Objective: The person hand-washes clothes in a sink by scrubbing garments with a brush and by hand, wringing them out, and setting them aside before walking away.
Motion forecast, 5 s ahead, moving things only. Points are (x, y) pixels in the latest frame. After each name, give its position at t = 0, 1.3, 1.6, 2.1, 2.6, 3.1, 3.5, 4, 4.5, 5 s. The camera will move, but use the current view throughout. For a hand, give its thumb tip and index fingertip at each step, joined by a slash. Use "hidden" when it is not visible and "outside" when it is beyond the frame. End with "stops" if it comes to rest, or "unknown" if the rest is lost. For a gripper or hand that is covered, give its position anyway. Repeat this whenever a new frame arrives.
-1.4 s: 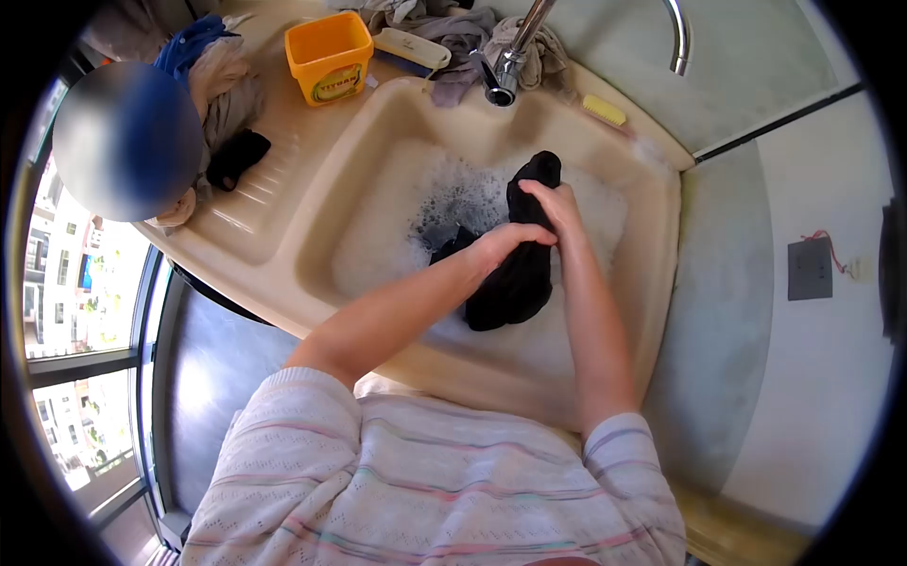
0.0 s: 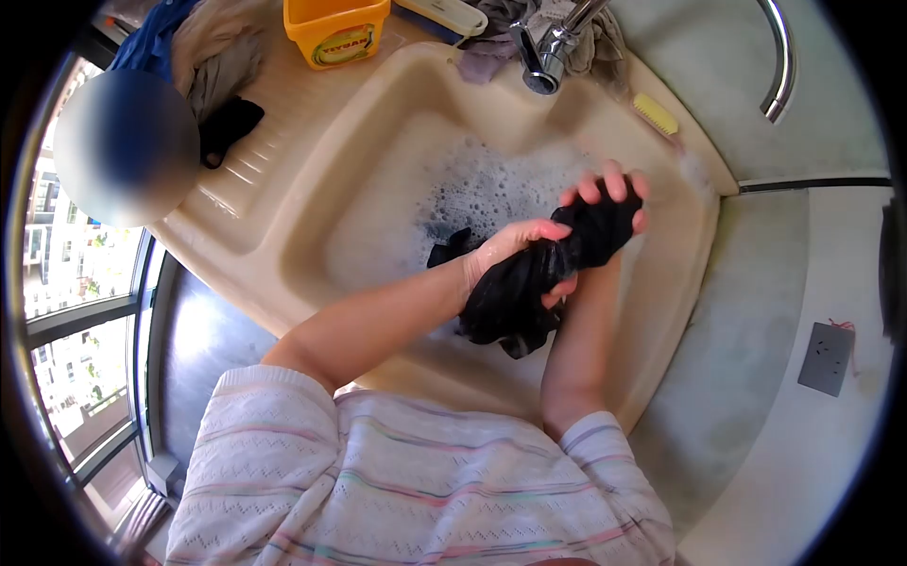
black garment: (536, 276) (575, 308) (598, 284) (638, 289) (403, 266) (481, 263) (467, 289) (451, 277) (486, 288) (441, 278)
left hand: (563, 227)/(576, 264) (572, 251)/(598, 250) (585, 329)/(597, 302) (602, 327)/(605, 257) (526, 191)/(577, 235) (569, 221)/(602, 231) (558, 283)/(574, 278) (554, 253)/(555, 252) (559, 287)/(571, 297) (566, 289)/(565, 217)
right hand: (650, 227)/(636, 177) (626, 304)/(614, 258) (629, 232)/(618, 228) (678, 254)/(676, 248) (435, 320)/(426, 229) (639, 262)/(602, 231) (578, 214)/(580, 206) (563, 211)/(565, 199) (655, 207)/(615, 179) (551, 195)/(552, 205)

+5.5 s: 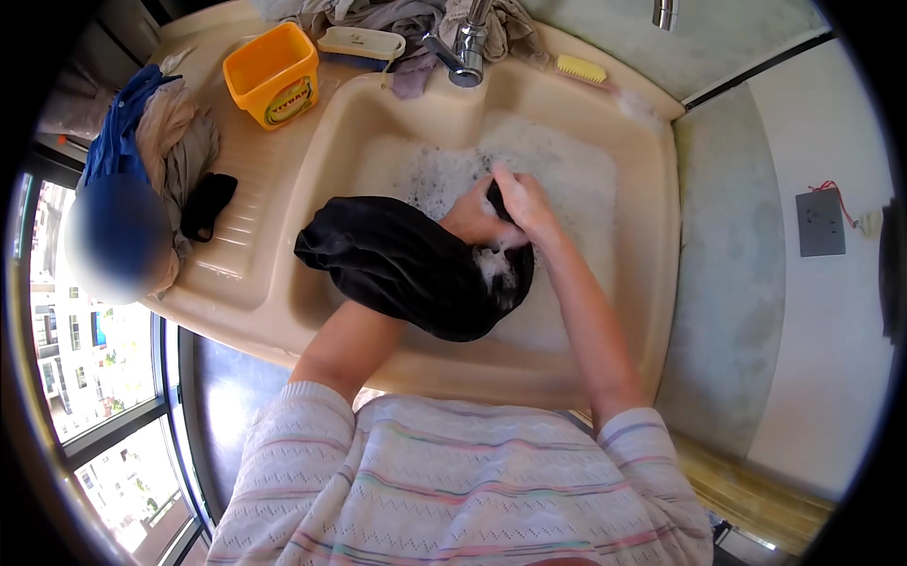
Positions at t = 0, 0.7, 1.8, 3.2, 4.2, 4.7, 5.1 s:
black garment: (422, 269) (407, 289) (582, 184) (115, 145) (124, 122) stops
blue jeans: hidden hidden hidden hidden (496, 235) (498, 247) (485, 215)
left hand: (520, 233)/(517, 194) (491, 211)/(485, 200) (608, 316)/(638, 297) (99, 165)/(83, 160) (446, 220)/(435, 197) (471, 225)/(461, 215) (481, 165)/(480, 160)
right hand: (497, 165)/(497, 194) (393, 329)/(369, 250) (562, 177)/(557, 179) (119, 140)/(141, 107) (562, 220)/(564, 202) (544, 234)/(553, 219) (576, 231)/(573, 220)

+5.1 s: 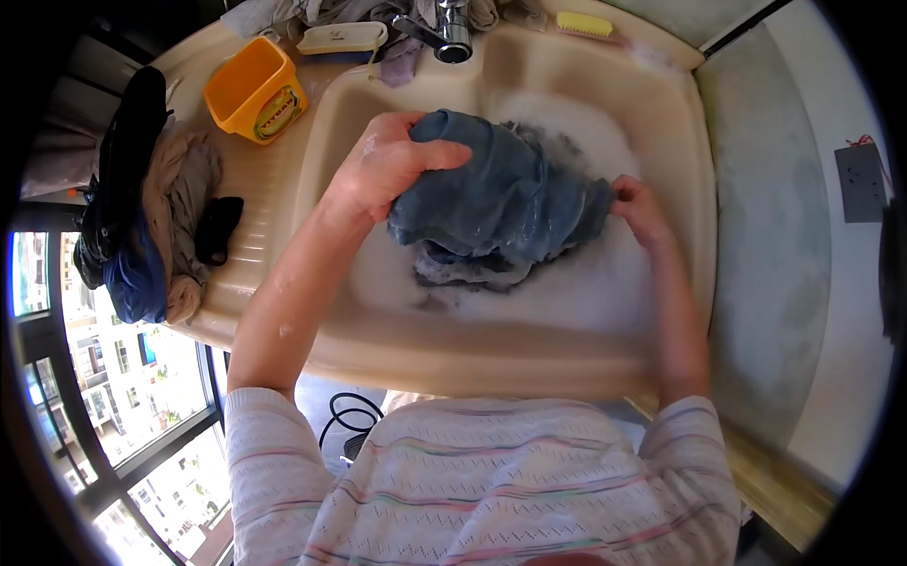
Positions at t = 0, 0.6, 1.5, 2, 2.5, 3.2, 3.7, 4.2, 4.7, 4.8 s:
blue jeans: (496, 198) (545, 186) (509, 202) (519, 194) (499, 176) (498, 185) (488, 179) (520, 187) (507, 180) (504, 192)
left hand: (470, 150)/(472, 143) (526, 208)/(514, 149) (440, 196)/(403, 137) (484, 222)/(473, 195) (405, 198)/(417, 166) (427, 205)/(410, 176) (471, 168)/(463, 177) (427, 149)/(412, 148) (448, 178)/(440, 181) (446, 179)/(446, 185)
right hand: (603, 202)/(599, 190) (598, 196)/(592, 170) (604, 190)/(623, 146) (541, 197)/(552, 187) (604, 132)/(602, 122) (534, 199)/(550, 170) (523, 159)/(528, 162) (611, 144)/(614, 151) (558, 160)/(557, 146) (493, 134)/(486, 123)

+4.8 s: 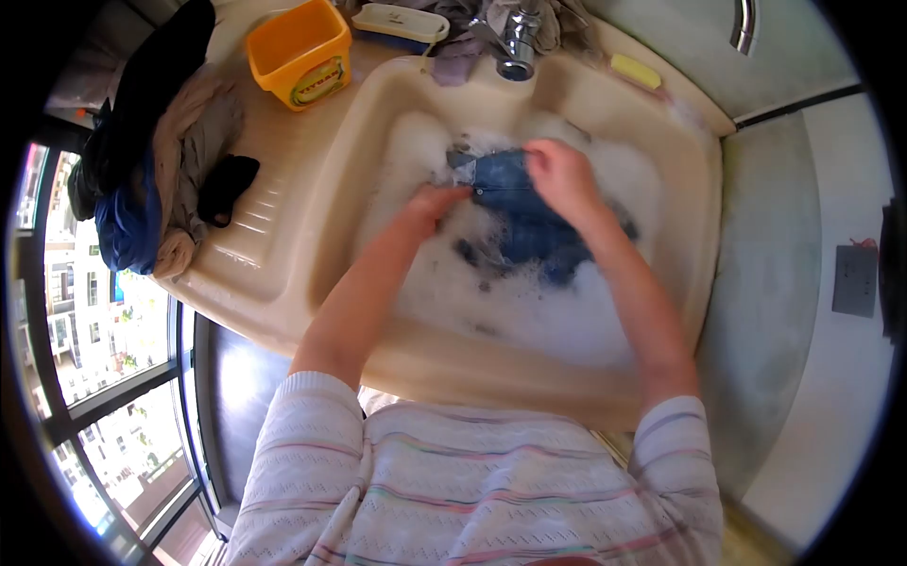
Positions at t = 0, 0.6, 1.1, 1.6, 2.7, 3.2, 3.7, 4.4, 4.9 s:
blue jeans: (522, 215) (502, 199) (502, 213) (528, 203) (546, 212) (534, 218) (510, 238) (517, 227) (532, 239)
white scrub brush with blue bristles: (401, 25) (397, 29) (483, 142) (592, 230) (487, 217) (461, 213) (614, 227) (666, 244) (461, 218)
left hand: (470, 190)/(466, 195) (448, 173)/(450, 174) (459, 176)/(470, 180) (454, 177)/(453, 177) (439, 199)/(442, 206) (410, 222)/(414, 212) (429, 219)/(434, 229) (377, 188)/(391, 186) (417, 239)/(417, 233)
right hand: (532, 159)/(527, 148) (387, 29)/(392, 4) (486, 163)/(503, 115) (589, 227)/(611, 204) (482, 243)/(496, 204) (459, 239)/(467, 195) (604, 230)/(624, 215) (662, 252)/(678, 238) (453, 247)/(459, 199)

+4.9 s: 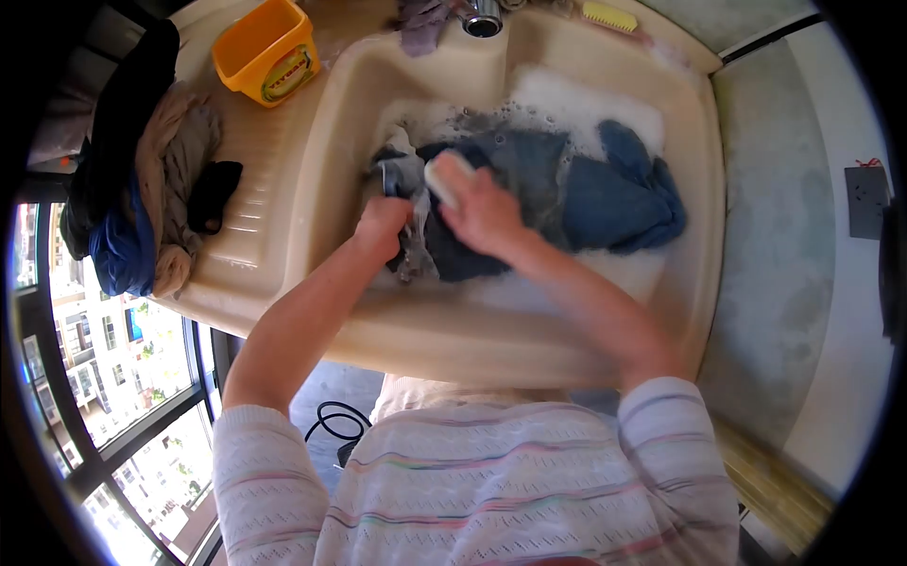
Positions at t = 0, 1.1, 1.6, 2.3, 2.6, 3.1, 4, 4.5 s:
blue jeans: (531, 195) (492, 222) (483, 229) (463, 208) (500, 184) (511, 203) (574, 153) (522, 180)
white scrub brush with blue bristles: (453, 184) (526, 193) (515, 204) (606, 194) (614, 267) (715, 185) (694, 89) (540, 153)
left hand: (412, 213)/(412, 207) (406, 244)/(410, 212) (387, 244)/(396, 206) (327, 193)/(340, 158) (394, 200)/(385, 180) (335, 153)/(352, 146) (436, 168)/(455, 161) (423, 196)/(443, 194)
right hand: (450, 214)/(449, 164) (525, 211)/(522, 174) (513, 224)/(509, 184) (597, 206)/(601, 171) (613, 279)/(613, 246) (708, 178)/(704, 167) (712, 78)/(712, 68) (534, 167)/(537, 136)

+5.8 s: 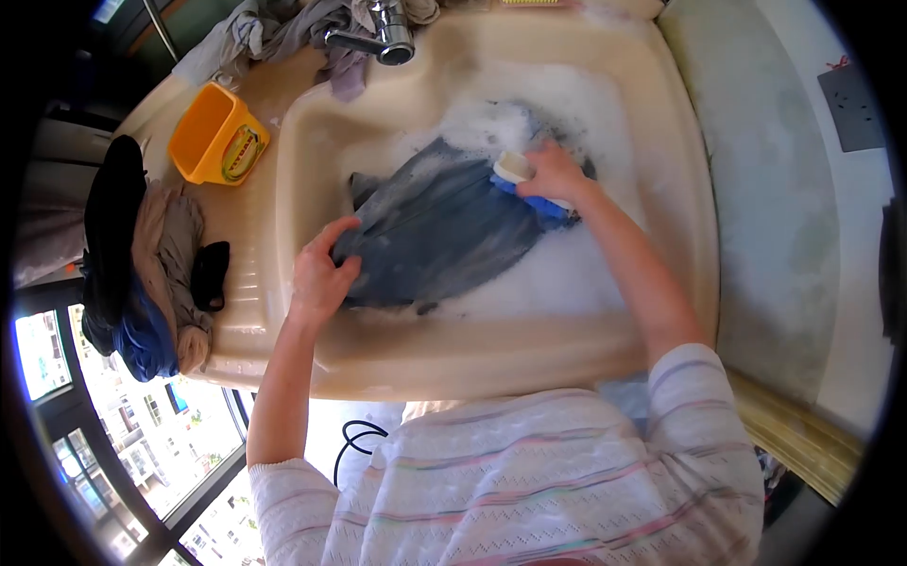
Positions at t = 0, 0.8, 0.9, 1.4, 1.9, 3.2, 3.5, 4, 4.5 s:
blue jeans: (446, 224) (438, 240) (448, 234) (485, 182) (467, 204) (488, 185) (500, 177) (492, 167) (452, 153)
white scrub brush with blue bristles: (530, 187) (556, 189) (611, 170) (576, 61) (539, 148) (625, 106) (443, 184) (444, 158) (586, 238)
left hand: (352, 259)/(350, 228) (367, 270)/(355, 235) (369, 277)/(360, 243) (383, 207)/(393, 201) (371, 237)/(385, 235) (434, 225)/(436, 214) (413, 211)/(416, 205) (398, 161)/(411, 167) (399, 161)/(401, 148)
right hand: (522, 190)/(529, 162) (544, 185)/(549, 170) (609, 158)/(602, 152) (558, 53)/(577, 49) (534, 155)/(536, 127) (616, 93)/(624, 86) (443, 203)/(453, 158) (442, 178)/(465, 134) (579, 241)/(572, 207)

